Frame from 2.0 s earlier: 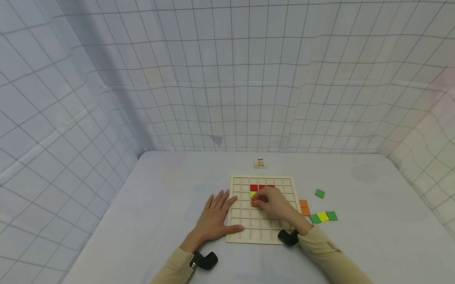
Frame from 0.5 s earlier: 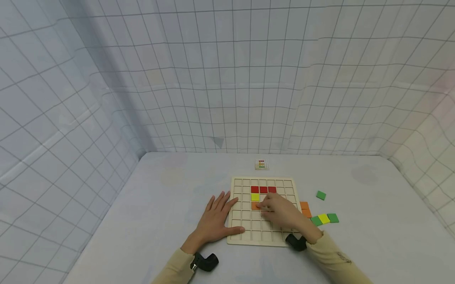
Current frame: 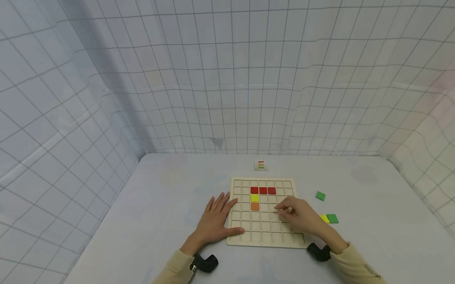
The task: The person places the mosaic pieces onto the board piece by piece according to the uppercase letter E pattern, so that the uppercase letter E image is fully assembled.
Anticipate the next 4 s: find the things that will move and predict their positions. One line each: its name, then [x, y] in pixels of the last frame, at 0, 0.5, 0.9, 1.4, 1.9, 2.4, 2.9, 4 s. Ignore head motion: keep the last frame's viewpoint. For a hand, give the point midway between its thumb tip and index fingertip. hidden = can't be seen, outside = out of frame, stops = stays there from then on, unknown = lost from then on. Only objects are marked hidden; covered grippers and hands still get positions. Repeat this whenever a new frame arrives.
orange square tile: [304, 206] [304, 206] [304, 206] [304, 205] [304, 204] [306, 203] [304, 200] [266, 205]
right hand: [270, 211] [289, 206] [293, 204] [295, 205] [297, 204] [299, 205] [296, 202] [258, 206]

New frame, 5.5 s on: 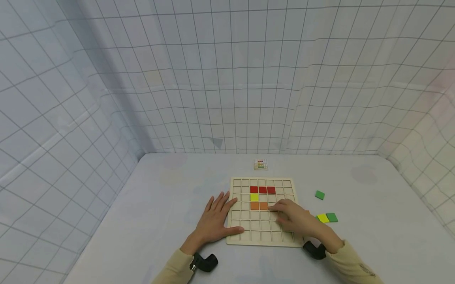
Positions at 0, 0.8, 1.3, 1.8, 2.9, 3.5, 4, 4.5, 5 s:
orange square tile: [306, 214] [306, 214] [306, 214] [307, 210] [291, 205] [275, 209] stops
right hand: [265, 214] [291, 216] [295, 216] [296, 210] [281, 207] [269, 208] [267, 205] [268, 206] [270, 210]

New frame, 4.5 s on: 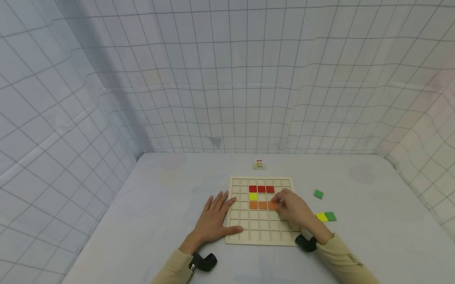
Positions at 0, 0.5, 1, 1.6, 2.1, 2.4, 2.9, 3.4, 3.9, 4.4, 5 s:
right hand: [267, 206] [269, 210] [276, 222] [300, 222] [311, 221] [311, 219] [306, 215] stops

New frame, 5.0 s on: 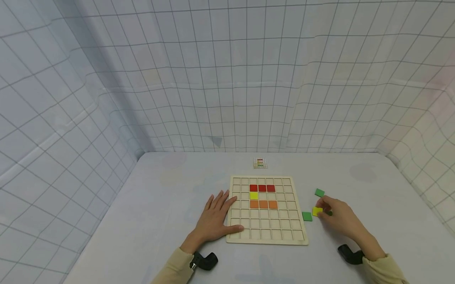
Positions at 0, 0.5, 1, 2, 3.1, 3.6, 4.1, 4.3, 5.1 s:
yellow square tile: [317, 211] [309, 205] [271, 213] [254, 214] stops
right hand: [309, 212] [300, 205] [264, 213] [250, 212] [269, 224] [294, 214] [299, 212] [298, 212] [299, 217]

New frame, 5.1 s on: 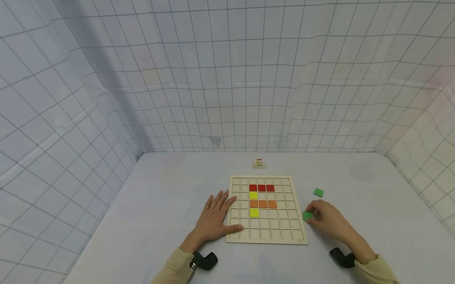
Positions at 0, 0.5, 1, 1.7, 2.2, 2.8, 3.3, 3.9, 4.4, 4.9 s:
green square tile: [308, 215] [307, 214] [269, 226] [254, 223] stops
right hand: [299, 217] [296, 216] [263, 226] [248, 223] [248, 224] [251, 224] [265, 227] [301, 214] [318, 214] [319, 216]

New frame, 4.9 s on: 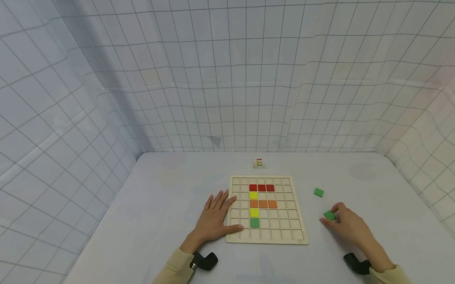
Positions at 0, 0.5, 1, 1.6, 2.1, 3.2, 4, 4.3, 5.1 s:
green square tile: [329, 215] [324, 217] [322, 219] [316, 218] [285, 217] [264, 223] stops
green square tile: [318, 192] [318, 192] [318, 192] [318, 192] [318, 192] [318, 192] [318, 192] [319, 193] [313, 206]
right hand: [319, 216] [313, 217] [312, 221] [305, 217] [277, 219] [260, 223] [302, 195] [310, 196] [307, 207]

